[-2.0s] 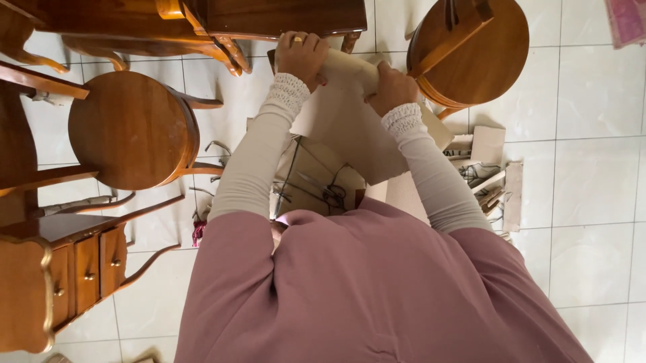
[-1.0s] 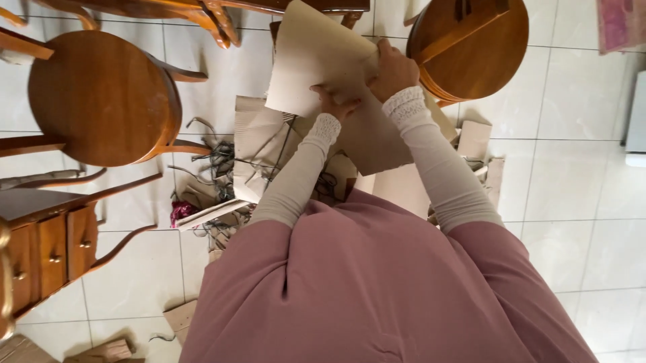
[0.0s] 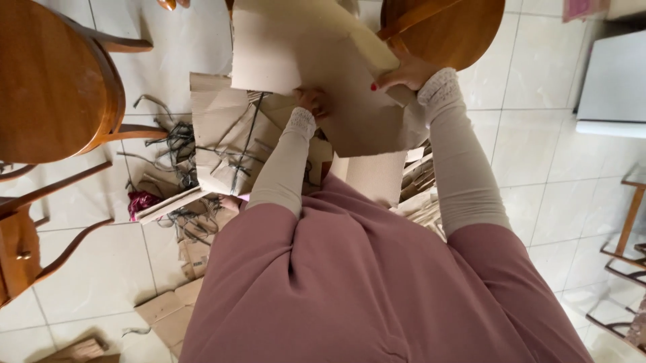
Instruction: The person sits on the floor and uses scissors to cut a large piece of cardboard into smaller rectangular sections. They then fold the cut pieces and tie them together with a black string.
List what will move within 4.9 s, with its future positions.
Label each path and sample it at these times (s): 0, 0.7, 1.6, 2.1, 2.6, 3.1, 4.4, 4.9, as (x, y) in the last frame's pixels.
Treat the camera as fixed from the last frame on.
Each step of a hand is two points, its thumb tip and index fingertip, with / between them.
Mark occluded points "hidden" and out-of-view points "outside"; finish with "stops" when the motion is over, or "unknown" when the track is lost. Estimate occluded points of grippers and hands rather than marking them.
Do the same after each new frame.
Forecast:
large brown cardboard sheet: (333, 66) (321, 67) (325, 74) (346, 87) stops
left hand: (322, 93)/(297, 87) (337, 103)/(301, 85) (308, 110)/(290, 94) (326, 154)/(316, 140) (307, 200)/(302, 188) (279, 263)/(272, 251) (222, 293)/(212, 283) (219, 303)/(222, 294)
right hand: (373, 88)/(385, 40) (367, 84)/(372, 41) unknown

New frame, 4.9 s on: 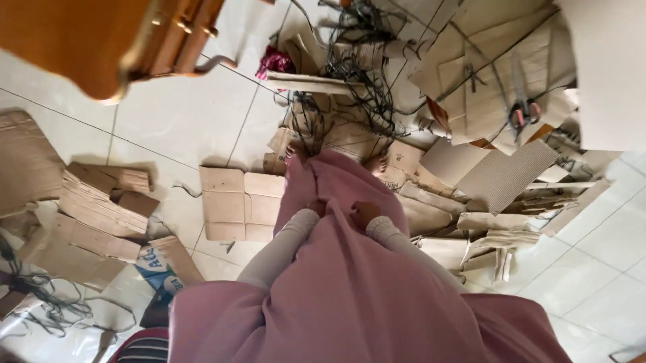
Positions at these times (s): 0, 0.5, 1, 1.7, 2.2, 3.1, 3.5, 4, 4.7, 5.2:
black string: hidden hidden hidden (361, 97) (358, 83) (359, 98) (360, 84) (368, 87) (369, 86) (358, 98)
left hand: (327, 209)/(329, 201) (342, 180)/(336, 171) (351, 106)/(348, 100) (348, 67)/(354, 70) (331, 62)/(338, 61) (354, 91)/(365, 80) (342, 77)/(336, 81) (350, 87)/(354, 94) (354, 87)/(357, 86) (355, 86)/(360, 97)
right hand: (350, 212)/(353, 206) (362, 157)/(364, 156) (354, 101)/(358, 95) (372, 97)/(373, 92) (385, 88)/(379, 85) (360, 99)/(358, 100) (385, 94)/(377, 90) (384, 91)/(380, 86) (371, 92)/(369, 97) (358, 102)/(357, 99)

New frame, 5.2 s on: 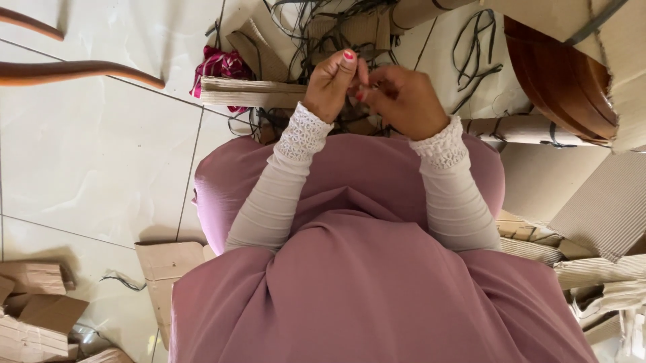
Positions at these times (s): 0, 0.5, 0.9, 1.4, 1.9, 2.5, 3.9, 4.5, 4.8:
black string: (361, 85) (358, 76) (358, 69) (353, 102) (359, 82) (359, 80) (355, 70) (351, 73) (338, 82)
left hand: (350, 53)/(366, 82) (344, 59)/(347, 98) (345, 63)/(358, 83) (356, 109)/(367, 103) (356, 82)/(360, 76) (354, 80)/(351, 74) (343, 58)/(343, 58) (339, 64)/(333, 44) (328, 53)/(324, 54)
right hand: (362, 95)/(360, 89) (356, 82)/(352, 62) (372, 66)/(364, 62) (344, 115)/(341, 117) (371, 65)/(378, 69) (362, 89)/(363, 78) (361, 78)/(363, 83) (363, 83)/(369, 92) (351, 98)/(357, 106)

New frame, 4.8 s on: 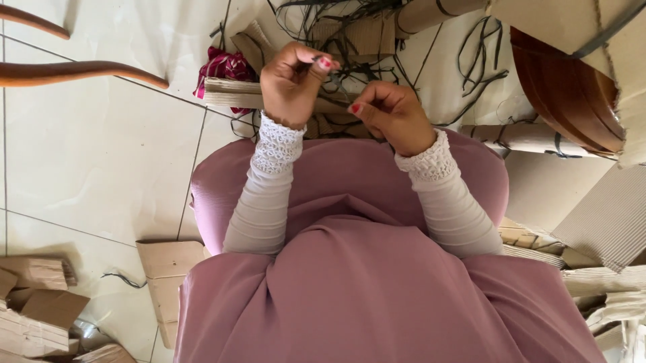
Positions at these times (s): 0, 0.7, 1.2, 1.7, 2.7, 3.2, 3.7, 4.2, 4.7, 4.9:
black string: (341, 89) (368, 65) (366, 127) (372, 131) hidden hidden hidden hidden hidden hidden
left hand: (332, 60)/(327, 60) (348, 79)/(352, 79) (372, 131)/(374, 109) (351, 128)/(356, 136) unknown
right hand: (354, 104)/(360, 113) (388, 77)/(382, 65) (368, 127)/(367, 130) (402, 124)/(396, 115) unknown

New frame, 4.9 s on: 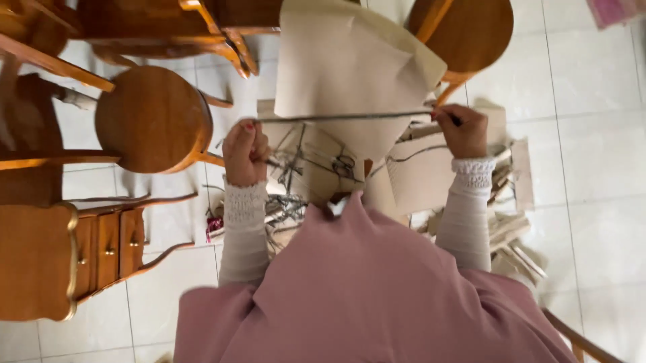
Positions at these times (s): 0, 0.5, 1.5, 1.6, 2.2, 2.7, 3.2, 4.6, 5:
black string: (343, 117) (368, 80) (367, 79) (364, 82) (360, 80) (371, 22) (371, 29) (279, 56) (265, 84)
left hand: (248, 130)/(254, 134) (293, 106)/(300, 111) (343, 99)/(348, 99) (339, 98)/(344, 100) (300, 68)/(298, 73) (314, 3)/(315, 6) (304, 6)/(301, 7) (291, 5)/(277, 12) (261, 20)/(265, 21)
right hand: (429, 116)/(432, 115) (457, 44)/(456, 44) (384, 65)/(384, 49) (380, 66)/(385, 63) (421, 94)/(424, 93) (432, 47)/(431, 51) (431, 77)/(430, 74) (402, 108)/(417, 115) (395, 115)/(407, 132)

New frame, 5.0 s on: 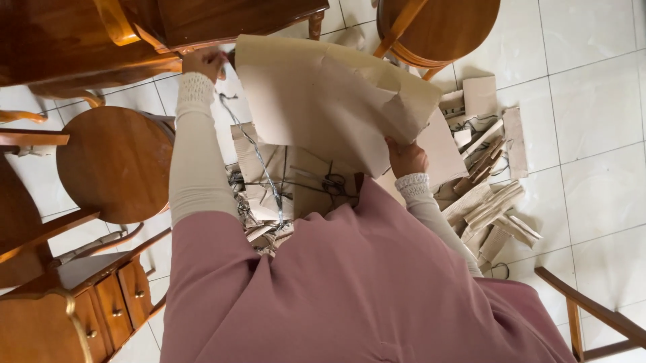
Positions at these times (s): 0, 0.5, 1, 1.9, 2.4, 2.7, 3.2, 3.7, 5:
large brown cardboard sheet: (338, 101) (336, 85) (339, 84) (338, 82) (344, 102) stops
black string: (242, 131) (268, 161) (278, 96) (277, 98) (264, 126) (264, 132) (267, 169) stops
scissors with black and red handles: (329, 183) (329, 183) (329, 183) (329, 183) (329, 183) (329, 183) (329, 183) (326, 183) (380, 267)
left hand: (222, 59)/(228, 58) (257, 143)/(262, 142) (315, 100)/(321, 107) (317, 100)/(322, 109) (294, 152)/(284, 150) (309, 195)/(296, 183) (312, 228)/(290, 208) (333, 253)/(330, 242) (346, 280)/(345, 268)
right hand: (386, 140)/(400, 153) (391, 141)/(406, 148) (397, 137)/(403, 153) (413, 132)/(417, 145) (415, 164)/(410, 164) (391, 200)/(390, 199) (364, 232)/(367, 220) (341, 199)/(337, 188) (365, 271)/(375, 268)

